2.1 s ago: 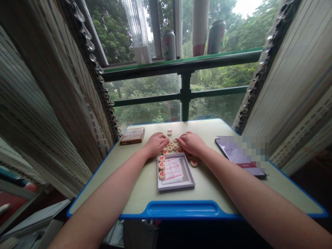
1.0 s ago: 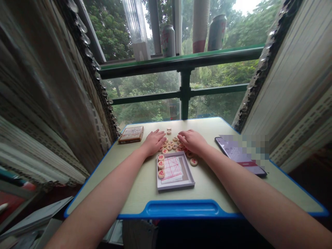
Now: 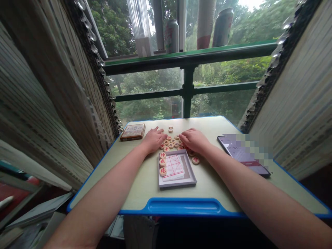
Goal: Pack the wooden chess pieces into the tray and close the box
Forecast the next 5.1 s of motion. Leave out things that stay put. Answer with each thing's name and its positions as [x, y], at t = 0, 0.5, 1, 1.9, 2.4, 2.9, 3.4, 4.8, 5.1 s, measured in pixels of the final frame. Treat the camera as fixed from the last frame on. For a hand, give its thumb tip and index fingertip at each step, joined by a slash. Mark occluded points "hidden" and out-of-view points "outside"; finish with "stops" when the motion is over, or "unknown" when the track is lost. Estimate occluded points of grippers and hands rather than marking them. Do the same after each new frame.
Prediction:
left hand: [167, 135]/[168, 136] [166, 136]/[167, 136] [164, 133]/[166, 133] [158, 134]/[162, 133] [159, 134]/[160, 133] [162, 133]/[163, 133] [163, 132]/[164, 129] [165, 131]/[166, 134] [166, 132]/[166, 136]
right hand: [179, 135]/[182, 139] [179, 134]/[182, 138] [179, 134]/[181, 139] [179, 135]/[183, 140] [179, 134]/[183, 140] [181, 131]/[184, 138] [189, 134]/[185, 131] [180, 145]/[181, 138] [177, 143]/[179, 137]

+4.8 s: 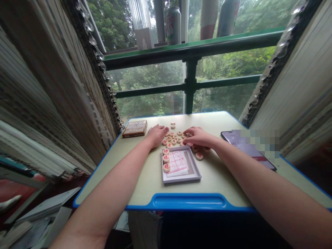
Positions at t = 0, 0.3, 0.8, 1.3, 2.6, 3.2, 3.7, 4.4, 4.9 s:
round wooden chess piece: [173, 124] [173, 124] [173, 124] [173, 124] [173, 124] [173, 124] [172, 123] [175, 126] [175, 133]
round wooden chess piece with red character: [184, 140] [179, 139] [166, 156] stops
left hand: [168, 127]/[168, 130] [169, 128]/[169, 132] [171, 132]/[169, 129] [170, 132]/[168, 129] [166, 130]/[165, 131] [156, 131]/[161, 131] [158, 135]/[164, 132] [162, 132]/[161, 135] [160, 133]/[161, 135]
right hand: [183, 141]/[183, 134] [181, 139]/[182, 133] [171, 159]/[163, 154] [170, 161]/[166, 159] [167, 161]/[165, 159] [186, 126]/[185, 128] [172, 123]/[170, 122] [175, 127]/[172, 124] [180, 134]/[173, 134]

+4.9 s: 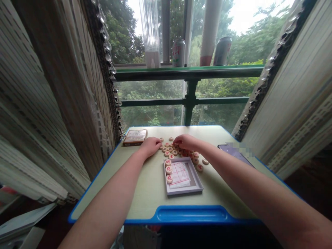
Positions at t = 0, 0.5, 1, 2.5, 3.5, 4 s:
left hand: [161, 143]/[162, 145] [161, 142]/[161, 145] [165, 143]/[162, 147] [167, 145]/[165, 145] [184, 146]/[177, 135] [181, 146]/[179, 139]
right hand: [180, 145]/[173, 145] [178, 144]/[173, 143] [189, 146]/[181, 146] [189, 151]/[185, 153] [184, 150]/[181, 148] [181, 154]/[181, 150]

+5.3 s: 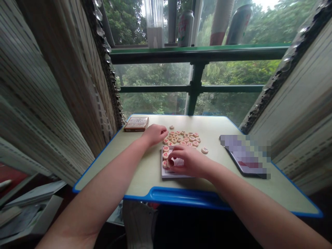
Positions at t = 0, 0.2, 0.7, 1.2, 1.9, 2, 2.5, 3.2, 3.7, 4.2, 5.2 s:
left hand: [168, 132]/[165, 136] [167, 131]/[164, 135] [169, 130]/[163, 136] [167, 130]/[164, 136] [171, 132]/[165, 138] [171, 132]/[165, 138] [170, 132]/[164, 139] [180, 141]/[172, 147] [176, 135]/[169, 142] [169, 137]/[169, 132] [166, 136]/[168, 137]
right hand: [170, 168]/[171, 165] [168, 168]/[167, 166] [166, 167]/[164, 165] [165, 166]/[164, 165] [164, 164]/[163, 165] [165, 164]/[163, 165] [180, 141]/[178, 144] [198, 136]/[198, 140] [205, 137]/[201, 135] [196, 135]/[194, 132] [183, 143]/[183, 140]

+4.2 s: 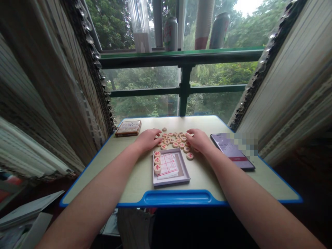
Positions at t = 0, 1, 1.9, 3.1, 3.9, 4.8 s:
shallow white box tray: [170, 167] [170, 167] [170, 167] [173, 166] [173, 154] [172, 155]
round wooden chess piece with red character: hidden [176, 144] [168, 170] [168, 171] [168, 160] [164, 162]
left hand: [161, 139]/[161, 134] [159, 138]/[161, 139] [159, 141]/[164, 140] [163, 146]/[165, 146] [160, 138]/[161, 140] [160, 139]/[160, 141]
right hand: [187, 135]/[186, 132] [175, 144]/[176, 141] [171, 173]/[167, 170] [172, 165]/[171, 162] [168, 156]/[170, 154] [168, 161]/[168, 161]

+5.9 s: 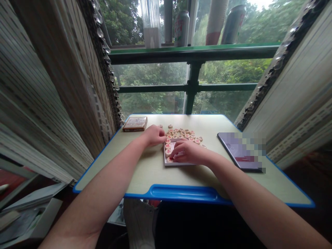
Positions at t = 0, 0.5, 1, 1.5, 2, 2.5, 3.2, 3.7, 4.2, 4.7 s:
left hand: [165, 138]/[162, 142] [166, 138]/[163, 141] [170, 138]/[162, 141] [169, 138]/[162, 141] [171, 138]/[165, 142] [164, 137]/[167, 137] stops
right hand: [175, 160]/[171, 159] [173, 160]/[171, 158] [173, 160]/[173, 159] [172, 160]/[171, 161] [194, 130]/[191, 129] [191, 134]/[186, 134] [188, 136]/[185, 138] [187, 135]/[184, 134] [184, 134]/[183, 135] [187, 131]/[185, 134]

